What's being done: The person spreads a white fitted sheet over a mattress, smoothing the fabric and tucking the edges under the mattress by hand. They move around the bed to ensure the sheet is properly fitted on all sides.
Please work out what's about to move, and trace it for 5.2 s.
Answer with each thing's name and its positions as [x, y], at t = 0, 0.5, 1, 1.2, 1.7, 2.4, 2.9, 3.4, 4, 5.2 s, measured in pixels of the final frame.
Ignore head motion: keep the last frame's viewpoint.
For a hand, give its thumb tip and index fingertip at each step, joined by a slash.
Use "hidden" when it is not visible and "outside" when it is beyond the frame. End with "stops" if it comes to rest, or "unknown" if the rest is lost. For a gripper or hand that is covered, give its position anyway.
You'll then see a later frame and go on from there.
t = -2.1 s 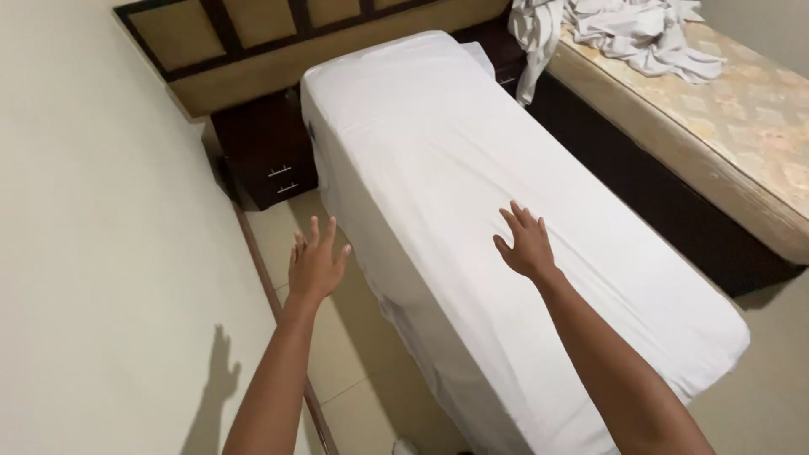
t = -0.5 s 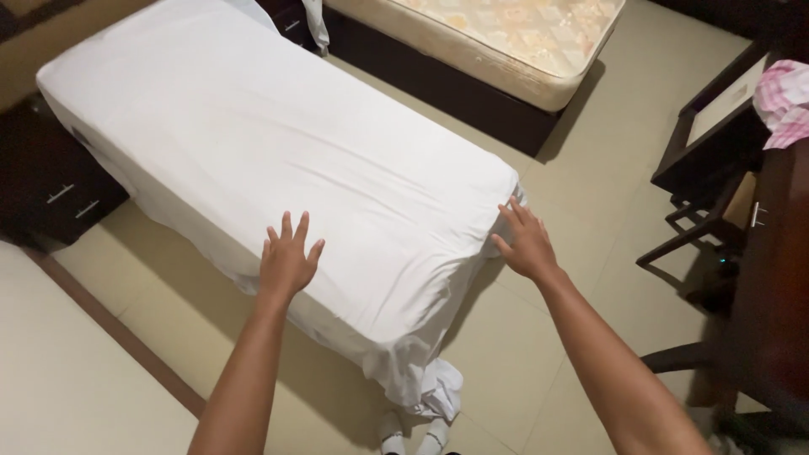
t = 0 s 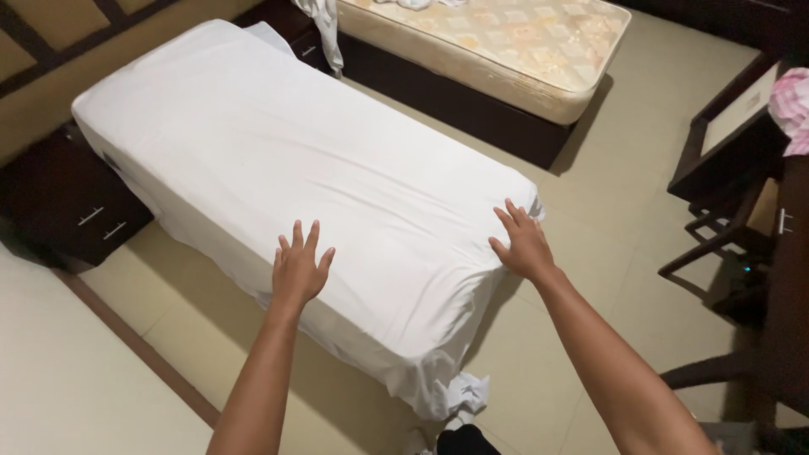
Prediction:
left hand: [332, 251]/[316, 222] [328, 234]/[311, 208] [375, 198]/[355, 175] [396, 186]/[374, 164] [430, 165]/[407, 146] [445, 98]/[424, 84] [465, 69]/[442, 59] [496, 48]/[474, 40] [467, 33]/[445, 28] outside
right hand: [491, 240]/[497, 209] [484, 214]/[488, 184] [533, 176]/[535, 147] [554, 163]/[556, 136] [576, 139]/[575, 114] [553, 64]/[548, 41] [549, 33]/[542, 13] [561, 6]/outside outside outside

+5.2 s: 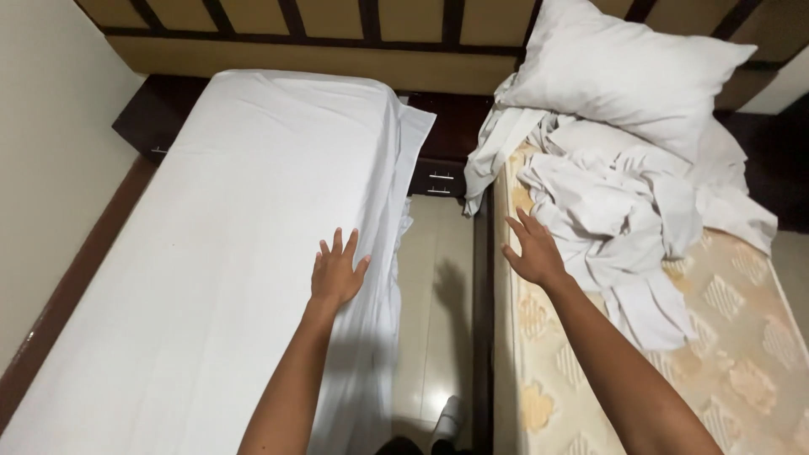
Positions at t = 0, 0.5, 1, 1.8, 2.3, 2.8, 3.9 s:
white bed sheet: [234, 265] [234, 265] [234, 265] [234, 265] [234, 265] [354, 151] [365, 136]
left hand: [367, 258]/[353, 230] [380, 206]/[364, 184] [384, 157]/[372, 145] [412, 143]/[401, 140] [427, 160]/[415, 152] [438, 153]/[433, 146] [434, 132]/[422, 122]
right hand: [503, 247]/[507, 217] [492, 181]/[495, 156] [469, 138]/[469, 119] [448, 126]/[447, 114] [432, 143]/[433, 132] [436, 133]/[436, 121] [440, 127]/[441, 114]

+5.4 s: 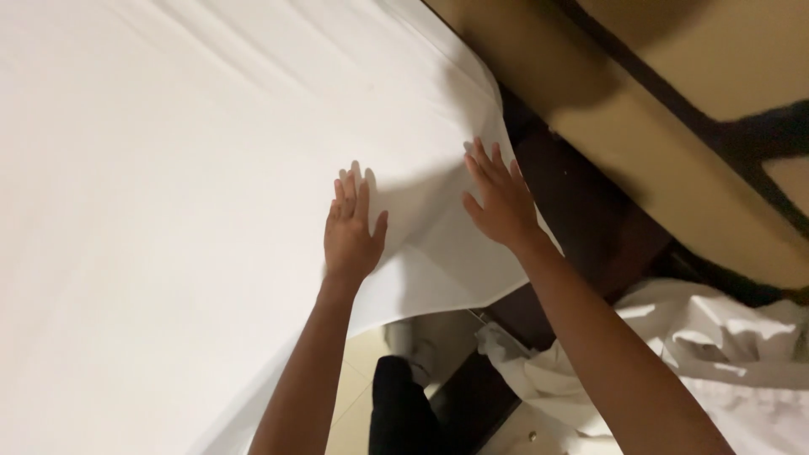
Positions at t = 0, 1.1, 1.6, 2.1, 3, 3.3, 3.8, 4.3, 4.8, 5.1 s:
white bed sheet: [202, 209] [186, 133] [194, 151] [218, 175] [245, 201] [247, 222] [239, 221] [161, 269] [141, 289] [146, 310]
left hand: [384, 214]/[365, 173] [382, 118]/[374, 100] [379, 112]/[381, 108] [382, 116]/[386, 118] [418, 212]/[414, 182] [422, 206]/[424, 193] [436, 230]/[430, 205] [323, 297]/[305, 272] [322, 299]/[323, 290] [338, 320]/[338, 312]
right hand: [464, 195]/[468, 154] [417, 104]/[409, 82] [424, 95]/[417, 75] [453, 93]/[448, 80] [452, 193]/[448, 157] [452, 172]/[449, 165] [474, 198]/[469, 186] [349, 288]/[338, 259] [329, 295]/[323, 283] [357, 314]/[348, 301]

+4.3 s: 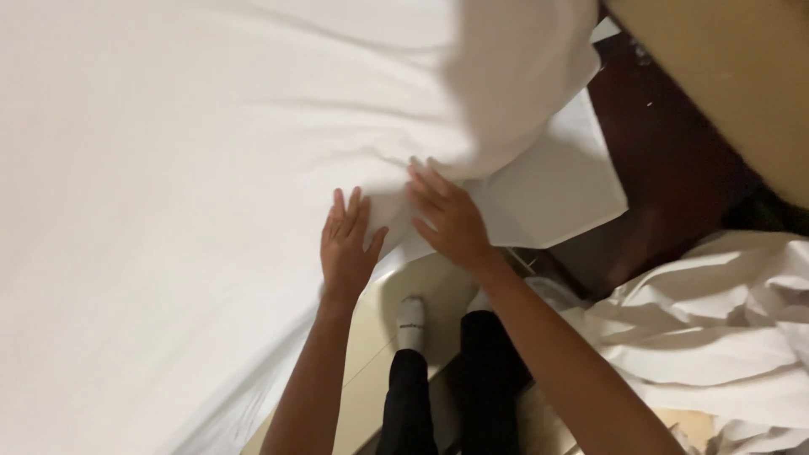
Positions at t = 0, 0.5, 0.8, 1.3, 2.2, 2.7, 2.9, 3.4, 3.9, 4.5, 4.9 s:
white bed sheet: [215, 183] [193, 205] [200, 225] [160, 277] [124, 311] [96, 329] [109, 332] [118, 350] [107, 369] [109, 402] [98, 413]
left hand: [384, 229]/[367, 200] [383, 230]/[384, 222] [400, 254]/[399, 245] [299, 334]/[283, 310] [291, 328]/[287, 304] [291, 332]/[291, 314] [295, 345]/[304, 336] [286, 377]/[279, 360] [242, 393]/[249, 383] [244, 406]/[252, 400] [230, 420]/[215, 409]
right hand: [415, 220]/[407, 185] [390, 228]/[384, 214] [419, 250]/[410, 236] [357, 311]/[350, 282] [303, 329]/[287, 311] [302, 334]/[285, 319] [310, 354]/[297, 340] [317, 351]/[304, 343] [318, 359]/[307, 352] [263, 402]/[243, 398] [270, 394]/[257, 391]

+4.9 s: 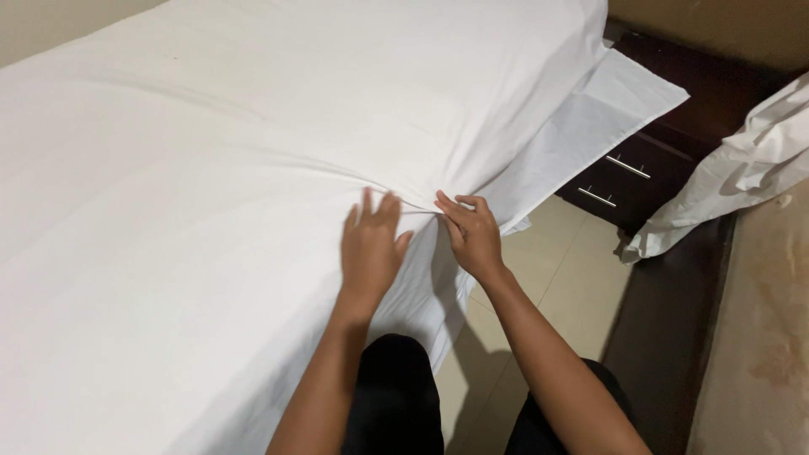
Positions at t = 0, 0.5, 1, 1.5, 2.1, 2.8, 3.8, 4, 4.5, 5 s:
white bed sheet: [259, 209] [245, 225] [237, 235] [232, 240] [232, 242] [247, 236] [257, 225] [250, 229] [242, 232] [231, 242]
left hand: [407, 232]/[397, 200] [402, 248]/[403, 238] [377, 263]/[369, 242] [379, 281]/[380, 272] [379, 280]/[380, 272] [416, 261]/[412, 230] [434, 221]/[431, 218] [431, 238]/[430, 219] [381, 246]/[385, 238] [384, 267]/[388, 255]
right hand: [444, 217]/[435, 201] [415, 262]/[407, 211] [430, 246]/[414, 225] [429, 251]/[414, 232] [407, 269]/[395, 254] [440, 253]/[439, 218] [445, 224]/[439, 210] [447, 223]/[438, 210] [397, 260]/[395, 222] [412, 251]/[399, 235]

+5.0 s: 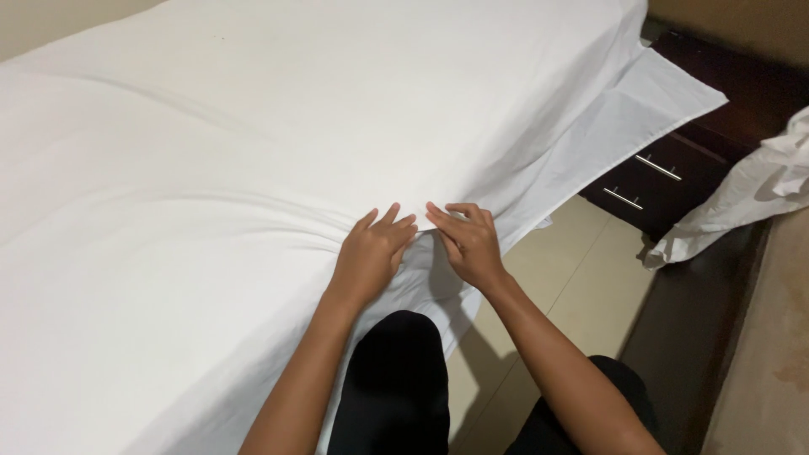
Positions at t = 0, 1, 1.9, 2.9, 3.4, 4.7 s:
white bed sheet: [265, 209] [255, 210] [307, 194] [251, 199] stops
left hand: [410, 241]/[415, 230] [378, 255]/[371, 250] [453, 205]/[445, 160] [434, 172]/[427, 121] [370, 9]/outside unknown
right hand: [438, 230]/[427, 212] [394, 260]/[386, 246] [466, 204]/[462, 161] [524, 180]/[534, 136] [691, 102]/[751, 3] unknown

